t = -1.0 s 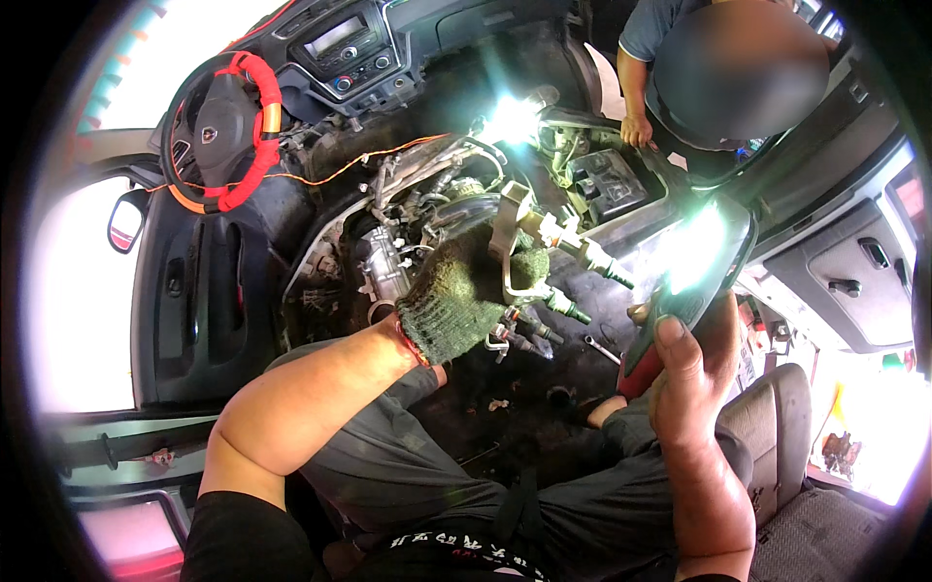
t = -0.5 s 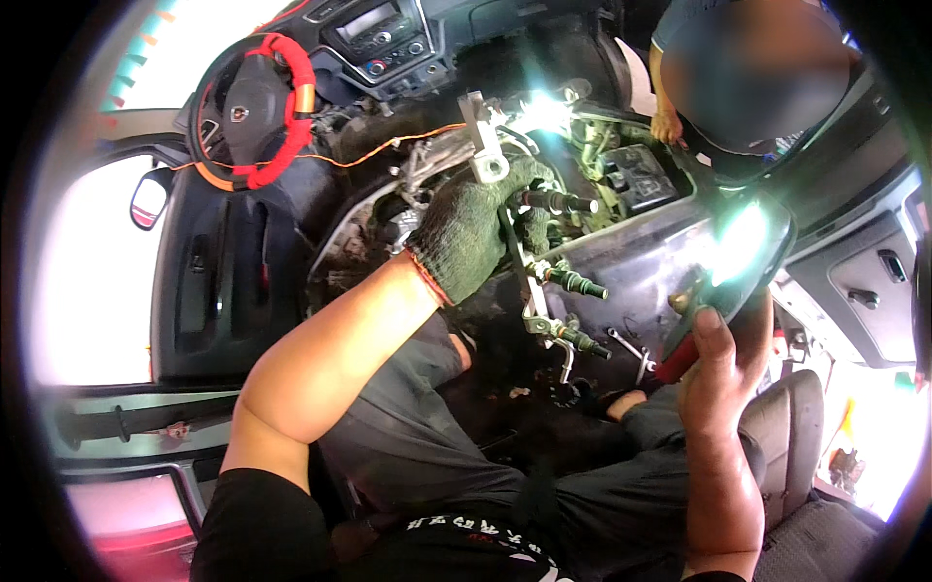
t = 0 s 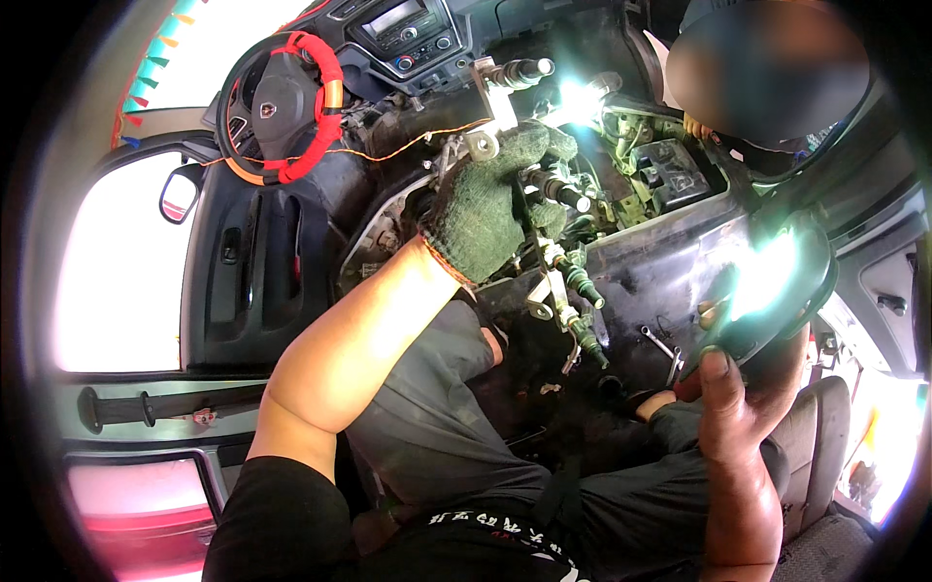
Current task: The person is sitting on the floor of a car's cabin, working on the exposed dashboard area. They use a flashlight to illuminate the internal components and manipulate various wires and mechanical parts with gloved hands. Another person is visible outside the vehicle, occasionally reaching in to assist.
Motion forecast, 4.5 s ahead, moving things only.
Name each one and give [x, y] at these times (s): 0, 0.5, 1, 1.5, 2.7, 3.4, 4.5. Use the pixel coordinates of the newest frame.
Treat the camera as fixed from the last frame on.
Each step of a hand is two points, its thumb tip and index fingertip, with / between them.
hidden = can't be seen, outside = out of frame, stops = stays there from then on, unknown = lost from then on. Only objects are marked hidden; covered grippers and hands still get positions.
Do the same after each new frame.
metal fuel rail with injectors: [530, 218] [528, 223] [526, 229] [528, 232] [518, 230] [521, 227] [575, 226]
black and red handheld work light: [765, 294] [739, 297] [713, 299] [706, 299] [651, 346] [649, 348] [792, 248]
left hand: [521, 137]/[558, 150] [520, 126]/[562, 141] [507, 120]/[538, 139] [512, 123]/[552, 149] [506, 114]/[525, 143] [511, 108]/[539, 136] [597, 147]/[597, 159]
right hand: [707, 357]/[757, 284] [677, 362]/[730, 287] [649, 369]/[699, 294] [663, 354]/[700, 283] [619, 441]/[678, 330] [617, 437]/[670, 332] [787, 259]/[787, 247]

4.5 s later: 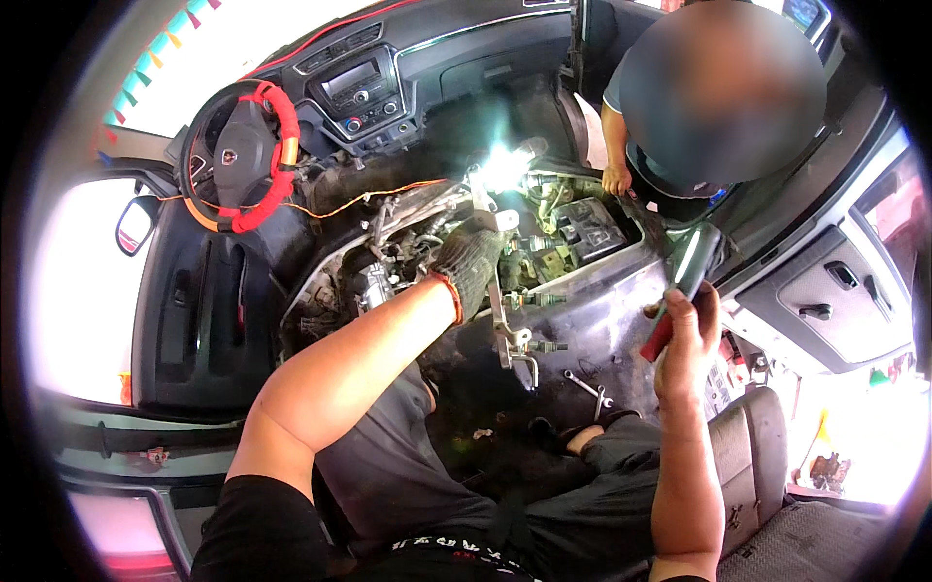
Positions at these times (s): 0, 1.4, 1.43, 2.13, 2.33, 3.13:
metal fuel rail with injectors: [495, 284] [429, 269] [420, 268] [479, 288] [489, 290] [504, 295]
black and red handheld work light: [684, 284] [661, 274] [659, 265] [636, 264] [653, 257] [741, 269]
left hand: [515, 216]/[514, 226] [431, 186]/[441, 193] [426, 185]/[436, 191] [494, 217]/[503, 226] [513, 227]/[518, 240] [530, 218]/[542, 235]
right hand: [679, 293]/[681, 283] [666, 291]/[658, 284] [666, 290]/[658, 282] [642, 288]/[652, 280] [648, 288]/[657, 271] [719, 296]/[730, 283]

